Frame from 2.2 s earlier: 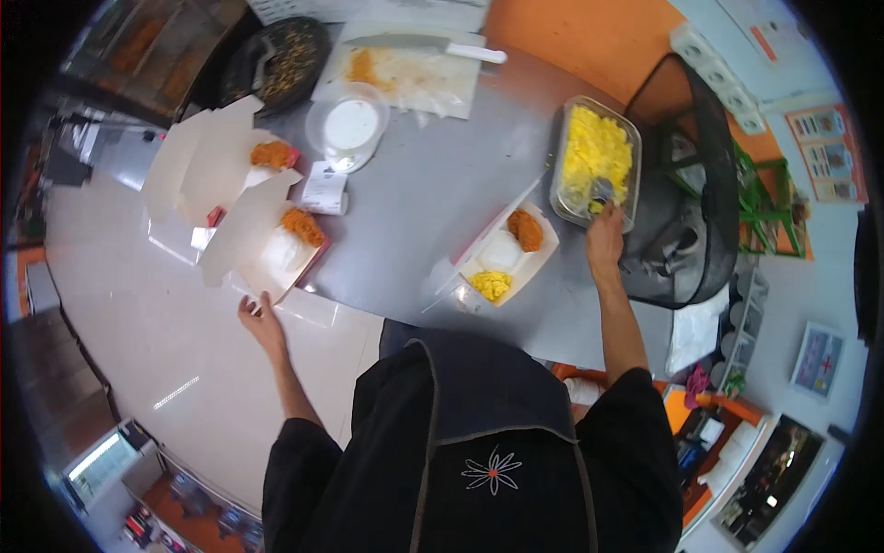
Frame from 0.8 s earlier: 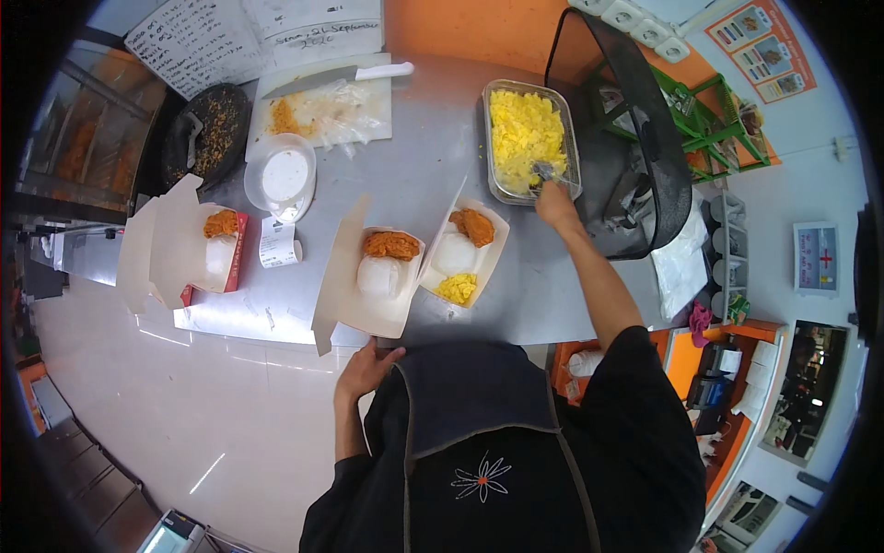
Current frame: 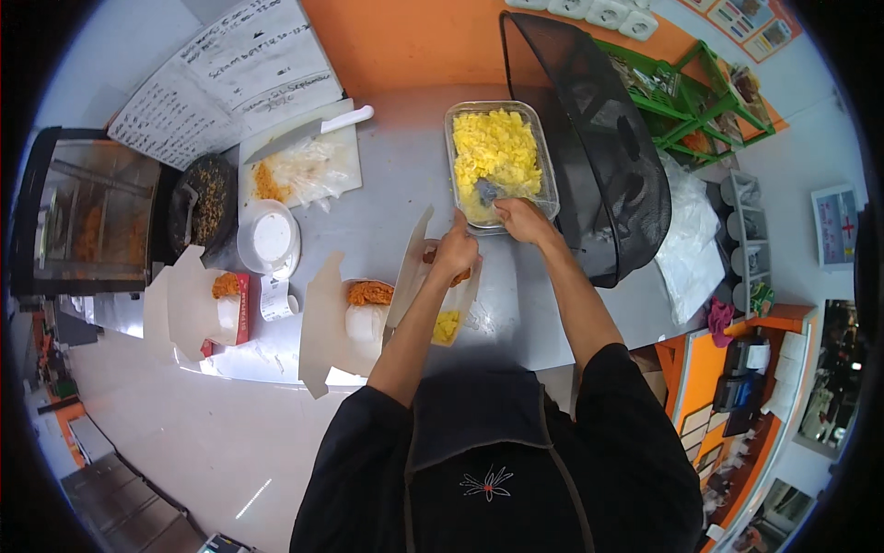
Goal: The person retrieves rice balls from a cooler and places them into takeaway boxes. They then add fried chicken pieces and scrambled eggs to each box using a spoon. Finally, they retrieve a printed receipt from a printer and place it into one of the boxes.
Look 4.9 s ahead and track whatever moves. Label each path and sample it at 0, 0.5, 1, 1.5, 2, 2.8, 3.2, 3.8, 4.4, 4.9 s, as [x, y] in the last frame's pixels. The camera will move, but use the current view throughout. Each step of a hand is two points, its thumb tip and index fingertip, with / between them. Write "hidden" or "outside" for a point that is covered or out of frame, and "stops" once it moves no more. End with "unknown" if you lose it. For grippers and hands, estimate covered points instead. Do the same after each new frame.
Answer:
dark measuring scoop: [488, 192] [487, 208] [482, 214] [470, 200] [481, 204] [513, 208] [500, 202] [513, 205] [513, 204] [533, 211]
left hand: [469, 241]/[455, 213] [470, 248]/[467, 215] [469, 252]/[470, 214] [460, 241]/[461, 197] [456, 243]/[455, 200] [485, 251]/[481, 208] [489, 248]/[484, 205] [501, 248]/[504, 200] [510, 243]/[520, 197] [496, 264]/[496, 205]
right hand: [502, 211]/[504, 214] [516, 213]/[512, 215] [507, 219]/[506, 218] [482, 218]/[481, 226] [503, 214]/[498, 217] [531, 225]/[522, 229] [515, 209]/[514, 212] [529, 213]/[527, 215] [535, 220]/[529, 224] [546, 226]/[539, 227]

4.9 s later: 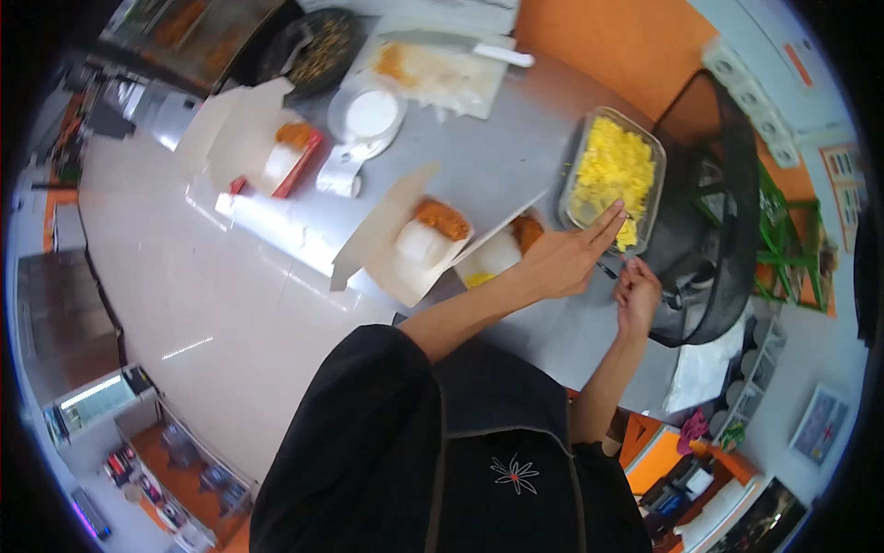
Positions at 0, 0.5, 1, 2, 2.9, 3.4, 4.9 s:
dark measuring scoop: [626, 238] [404, 264] [424, 271] [595, 218] [615, 212] [591, 207] [605, 222]
takeaway box with chicken and rice: [283, 158] [283, 158] [283, 158] [313, 199] stops
left hand: [581, 263]/[615, 214] [397, 284]/[386, 274] [366, 325]/[380, 299] [304, 238]/[287, 228] [486, 289]/[507, 279] [556, 238]/[563, 202] [561, 223]/[581, 189]
right hand: [629, 258]/[622, 254] [432, 290]/[422, 293] [442, 314]/[439, 285] [600, 239]/[606, 234] [610, 223]/[609, 223] [593, 228]/[594, 235] [612, 245]/[602, 247]

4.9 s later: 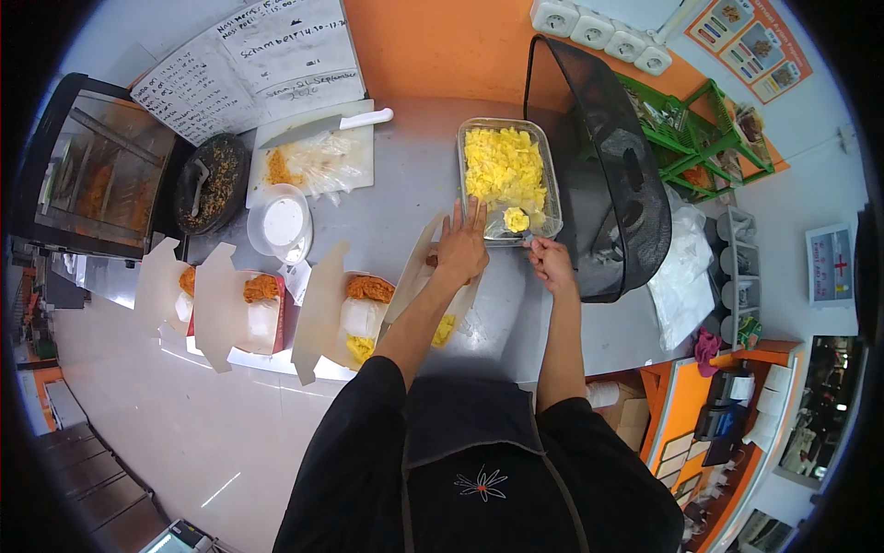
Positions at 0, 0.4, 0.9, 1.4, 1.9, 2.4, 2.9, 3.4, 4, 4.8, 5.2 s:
dark measuring scoop: [517, 221] [525, 218] [528, 217] [356, 218] [273, 315] [272, 331] [255, 282] [548, 213] [544, 215] [539, 220] [534, 216]
takeaway box with chicken and rice: [260, 314] [260, 314] [260, 314] [260, 314] [278, 301] [275, 304] [263, 314] stops
white printed receipt: [297, 281] [297, 281] [297, 281] [297, 281] [297, 281] [297, 281] [297, 281] [316, 288] [301, 287] stops
left hand: [477, 243]/[480, 204] [500, 249]/[502, 207] [502, 235]/[493, 196] [264, 373]/[260, 356] [279, 341]/[270, 336] [279, 348]/[270, 342] [309, 346]/[300, 336] [330, 308]/[328, 307] [330, 337]/[324, 328] [279, 425]/[278, 417] [339, 328]/[353, 297]
right hand: [533, 238]/[525, 244] [534, 238]/[528, 241] [540, 239]/[533, 241] [394, 224]/[391, 235] [289, 307]/[287, 303] [304, 338]/[288, 324] [278, 298]/[283, 290] [565, 229]/[565, 219] [566, 229]/[562, 220] [555, 238]/[554, 228] [555, 224]/[552, 222]

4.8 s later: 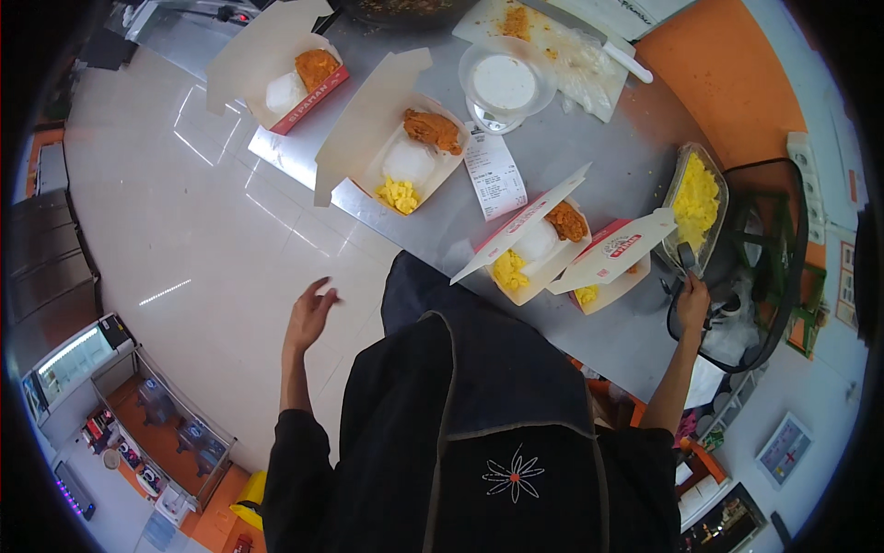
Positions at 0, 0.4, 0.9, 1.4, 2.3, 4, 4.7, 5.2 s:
dark measuring scoop: [687, 257] [686, 251] [675, 228] [678, 241] [653, 231] [656, 228] [670, 245] [680, 254]
left hand: [330, 291]/[327, 277] [617, 280]/[637, 255] [650, 243]/[645, 199] [650, 242]/[651, 203] [647, 239]/[649, 205] [648, 230]/[656, 208] [645, 231]/[660, 211] [655, 245]/[669, 223]
right hand: [690, 280]/[690, 271] [696, 270]/[692, 266] [659, 259]/[665, 259] [672, 257]/[671, 259] [663, 254]/[662, 258] [666, 247]/[658, 250] [672, 270]/[663, 270] [683, 279]/[675, 278]

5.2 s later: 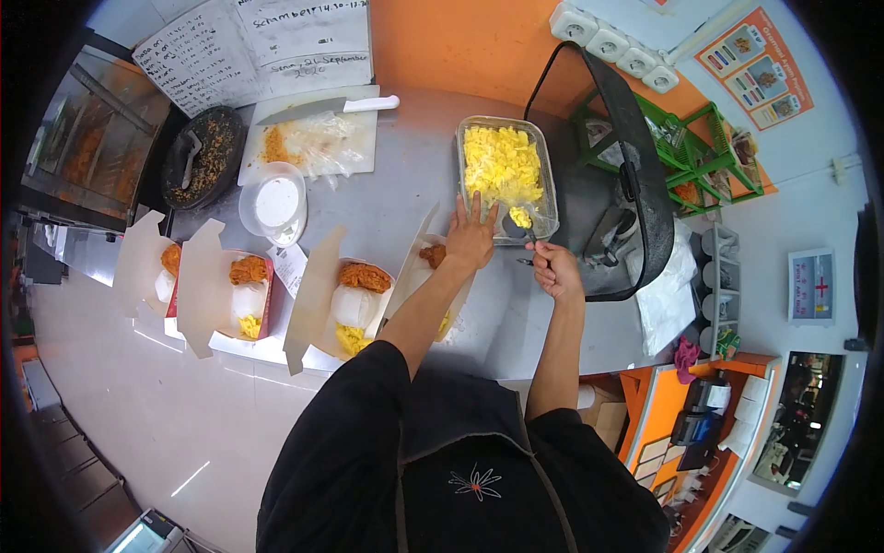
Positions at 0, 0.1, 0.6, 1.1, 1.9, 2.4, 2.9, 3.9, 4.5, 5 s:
dark measuring scoop: [518, 223] [521, 220] [456, 138] [170, 230] [216, 305] [216, 311] [195, 297] [519, 224] [521, 221] [492, 215]
takeaway box with chicken and rice: [166, 278] [166, 278] [166, 278] [185, 268] [198, 289] [197, 291] [202, 292] [225, 303] [197, 295] [197, 295]
white printed receipt: [289, 267] [289, 267] [289, 267] [289, 267] [289, 267] [289, 267] [289, 267] [289, 267] [289, 267] [280, 236]
left hand: [493, 233]/[494, 204] [490, 232]/[491, 202] [308, 344]/[319, 298] [184, 303]/[173, 299] [217, 337]/[199, 324] [198, 327]/[188, 319] [204, 336]/[198, 319] [232, 339]/[227, 325] [205, 354]/[215, 344] [328, 233]/[327, 221]
right hand: [537, 242]/[530, 246] [537, 241]/[529, 243] [480, 168]/[469, 176] [158, 245]/[164, 253] [216, 330]/[206, 314] [211, 328]/[211, 319] [188, 324]/[189, 320] [523, 236]/[527, 241] [522, 253]/[530, 226] [412, 425]/[416, 426]

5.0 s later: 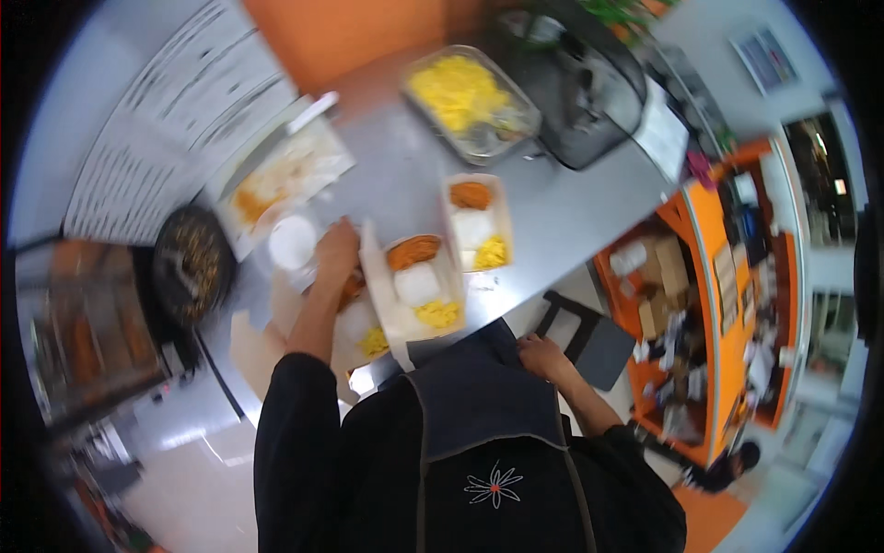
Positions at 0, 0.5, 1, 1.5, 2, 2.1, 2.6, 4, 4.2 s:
white printed receipt: [341, 246] [299, 215] [639, 232] [615, 176] [607, 179] [600, 181] [614, 174] [612, 169] [660, 165]
left hand: [352, 240]/[344, 231] [298, 220]/[285, 187] [636, 261]/[656, 244] [614, 201]/[617, 180] [608, 211]/[607, 183] [601, 225]/[602, 183] [615, 215]/[610, 177] [613, 163]/[599, 158] [660, 147]/[650, 150]
right hand: [525, 360]/[527, 359] [525, 380]/[522, 376] [567, 329]/[566, 340] [724, 286]/[725, 287] [753, 251]/[753, 255] [755, 248]/[755, 253] [753, 249]/[753, 255] [740, 210]/[749, 209] [745, 202]/[751, 207]

